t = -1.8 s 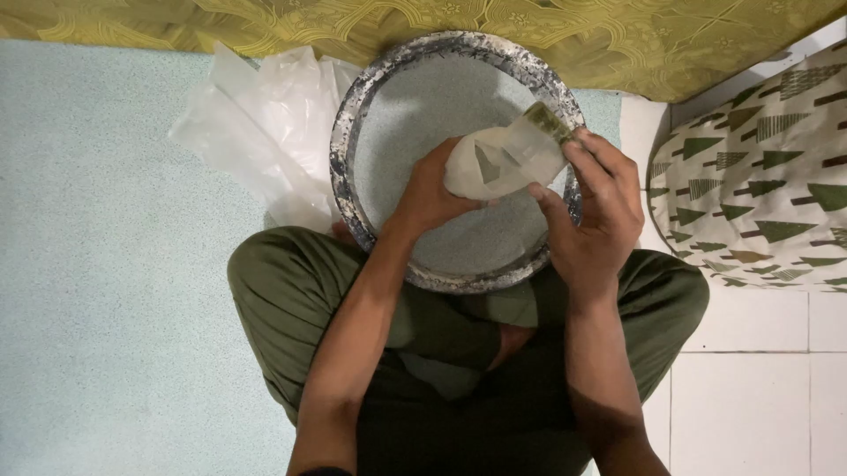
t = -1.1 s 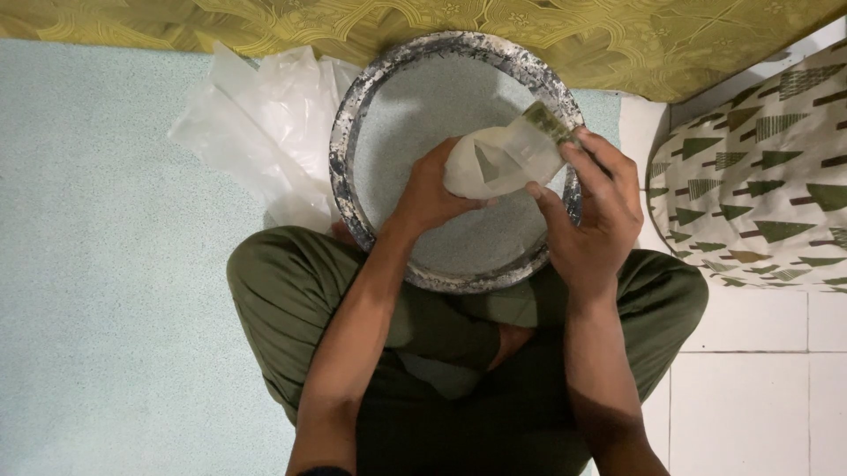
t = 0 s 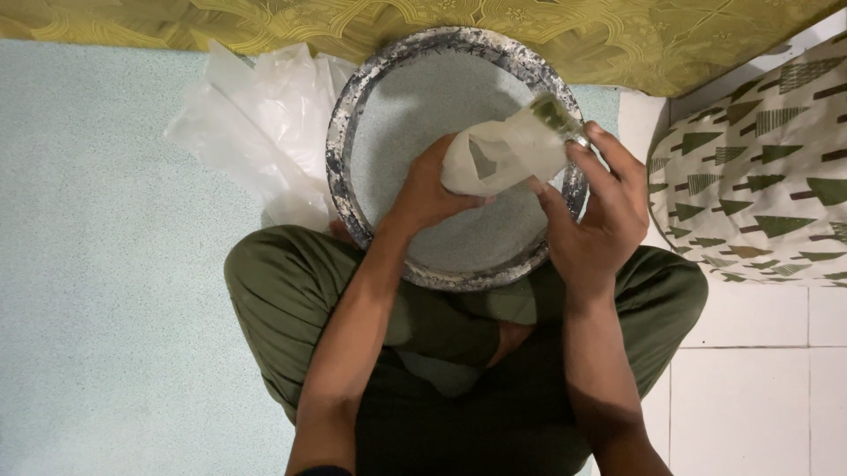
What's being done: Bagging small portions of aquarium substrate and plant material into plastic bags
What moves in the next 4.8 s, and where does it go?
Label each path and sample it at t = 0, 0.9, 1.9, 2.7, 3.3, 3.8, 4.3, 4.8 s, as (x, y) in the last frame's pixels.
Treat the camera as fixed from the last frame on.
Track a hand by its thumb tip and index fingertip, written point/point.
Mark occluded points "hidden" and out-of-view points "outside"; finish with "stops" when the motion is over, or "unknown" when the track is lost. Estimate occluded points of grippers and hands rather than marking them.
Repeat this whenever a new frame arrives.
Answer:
small open translucent plastic bag: (482, 160) (499, 152) stops
clear plastic cup with green-patterned base: (543, 128) (594, 114) (518, 223) (392, 136) (411, 143) (471, 64) (516, 95) (519, 116)
left hand: (494, 198)/(474, 132) (482, 201)/(440, 98) (530, 258)/(545, 198) (403, 149)/(401, 121) (416, 141)/(409, 118) (461, 89)/(419, 15) (507, 144)/(492, 76) (503, 154)/(501, 103)
right hand: (537, 175)/(575, 147) (602, 140)/(636, 120) (551, 251)/(553, 185) (538, 149)/(534, 141) (572, 143)/(567, 139) (581, 136)/(574, 137) stops

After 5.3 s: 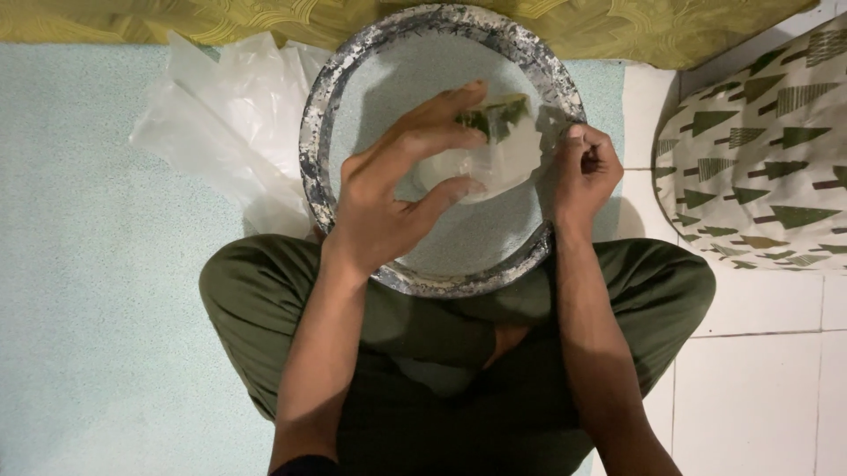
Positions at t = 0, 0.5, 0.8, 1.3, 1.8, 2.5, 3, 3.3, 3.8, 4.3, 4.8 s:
clear plastic cup with green-patterned base: (499, 136) (501, 139) (502, 138) (446, 98) (358, 108) (376, 134) (397, 116) (405, 95) (415, 96) (444, 89) (482, 110)
left hand: (481, 174)/(478, 134) (480, 178)/(483, 144) (488, 185)/(484, 149) (441, 152)/(382, 107) (372, 124)/(338, 66) (390, 153)/(374, 109) (387, 115)/(374, 87) (396, 102)/(369, 60) (407, 111)/(372, 64) (437, 119)/(396, 66) (475, 149)/(452, 92)
right hand: (577, 131)/(566, 135) (577, 131)/(564, 136) (576, 131)/(566, 135) (575, 129)/(566, 133) (580, 129)/(567, 132) (575, 130)/(565, 130) (548, 140)/(546, 130) (499, 182)/(496, 141) (436, 202)/(474, 129) (437, 199)/(463, 135) (438, 188)/(446, 152)

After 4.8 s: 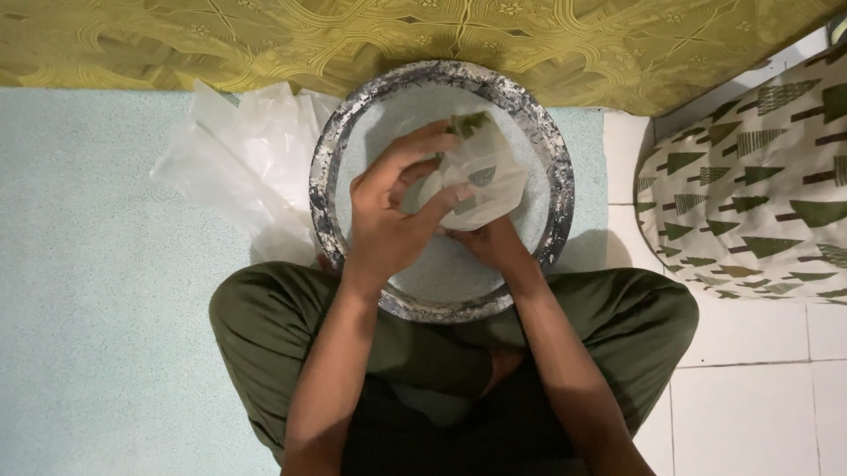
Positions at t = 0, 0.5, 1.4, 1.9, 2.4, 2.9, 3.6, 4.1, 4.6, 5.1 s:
clear plastic cup with green-patterned base: (476, 151) (479, 158) (481, 165) stops
left hand: (471, 183)/(452, 137) (467, 190)/(448, 144) (467, 198)/(453, 153) (468, 202)/(455, 157) (464, 203)/(451, 155) (471, 206)/(461, 160) (472, 205)/(460, 166) (469, 207)/(450, 166) stops
right hand: (438, 219)/(445, 188) (449, 224)/(447, 199) (444, 221)/(448, 189) (446, 223)/(450, 195) (447, 220)/(449, 188) (450, 226)/(451, 191) (480, 259)/(482, 230) (488, 265)/(489, 235) stops

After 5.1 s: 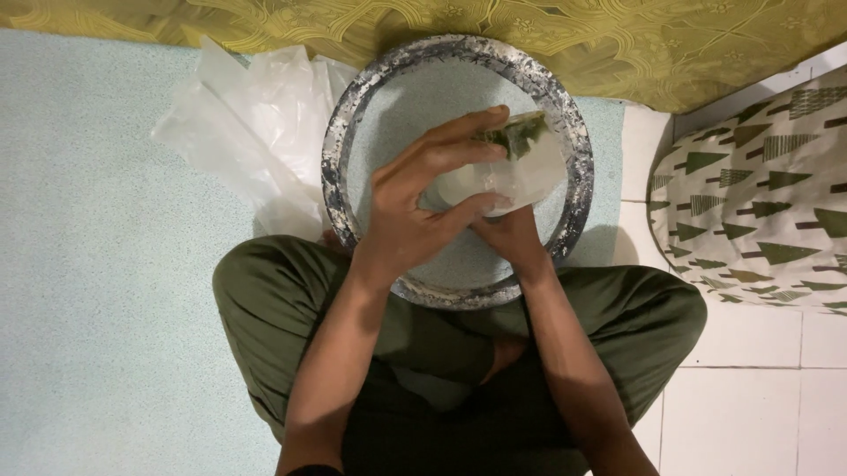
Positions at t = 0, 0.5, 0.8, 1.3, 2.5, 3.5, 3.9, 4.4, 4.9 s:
clear plastic cup with green-patterned base: (523, 152) (510, 145) (511, 147) (519, 149) (397, 162) stops
left hand: (506, 194)/(496, 150) (494, 195)/(475, 147) (492, 198)/(474, 140) (499, 201)/(491, 155) (479, 220)/(469, 147) (488, 202)/(474, 160) (504, 220)/(487, 147) (494, 202)/(479, 140) (489, 219)/(485, 163)
right hand: (498, 258)/(500, 228) (496, 260)/(500, 230) (468, 234)/(473, 199) (452, 218)/(459, 181) (471, 209)/(495, 159) (488, 210)/(495, 174) (491, 212)/(494, 169) (495, 194)/(504, 165) (484, 215)/(498, 177)

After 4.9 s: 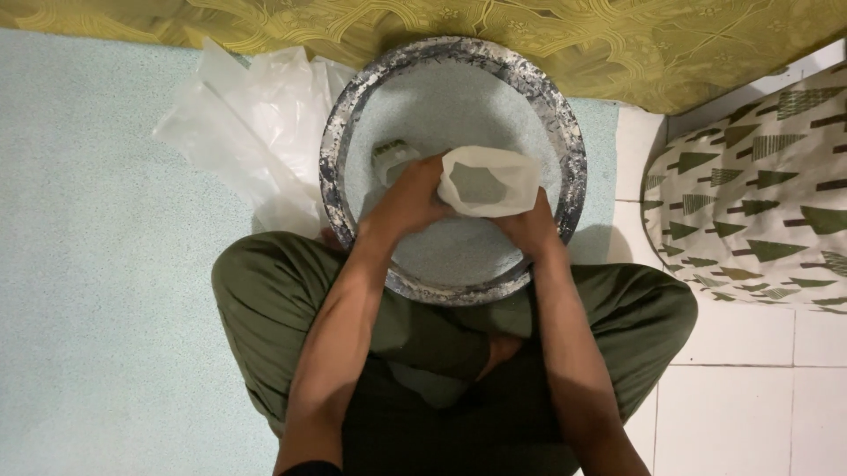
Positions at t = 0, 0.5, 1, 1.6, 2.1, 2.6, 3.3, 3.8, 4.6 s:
clear plastic cup with green-patterned base: (393, 159) (393, 159) (393, 159) (393, 159) (393, 159) (393, 159) (393, 159) (394, 159) (394, 137)
left hand: (482, 212)/(478, 158) (478, 205)/(482, 155) (473, 216)/(476, 155) (469, 210)/(471, 142) (466, 222)/(468, 156) (471, 220)/(469, 162) (466, 214)/(464, 156) (386, 184)/(393, 125) (388, 161)/(396, 117)

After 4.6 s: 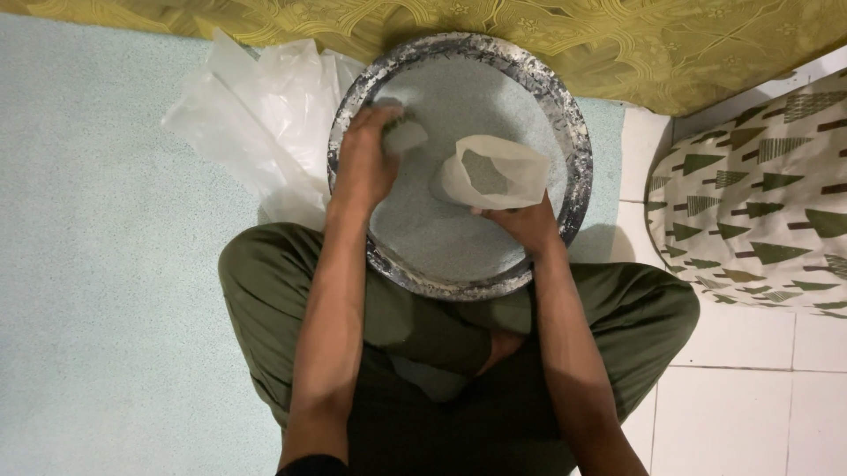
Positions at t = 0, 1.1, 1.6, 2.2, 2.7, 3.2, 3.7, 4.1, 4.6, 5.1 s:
clear plastic cup with green-patterned base: (402, 132) (420, 75) (504, 103) (520, 126) (520, 128) (521, 131) (513, 118) (513, 120) stops
left hand: (396, 155)/(405, 112) (417, 113)/(380, 63) (488, 163)/(400, 77) (497, 167)/(483, 118) (497, 169)/(484, 122) (499, 172)/(486, 123) (490, 170)/(467, 115) (488, 170)/(462, 119) (492, 169)/(469, 119) (495, 170)/(478, 121)
right hand: (472, 209)/(505, 159) (476, 212)/(496, 163) (475, 213)/(488, 167) (474, 212)/(488, 171) (474, 211)/(489, 170) (474, 211)/(488, 173) (559, 153)/(561, 120) (507, 170)/(531, 126) (518, 126)/(511, 102) (565, 127)/(564, 102)

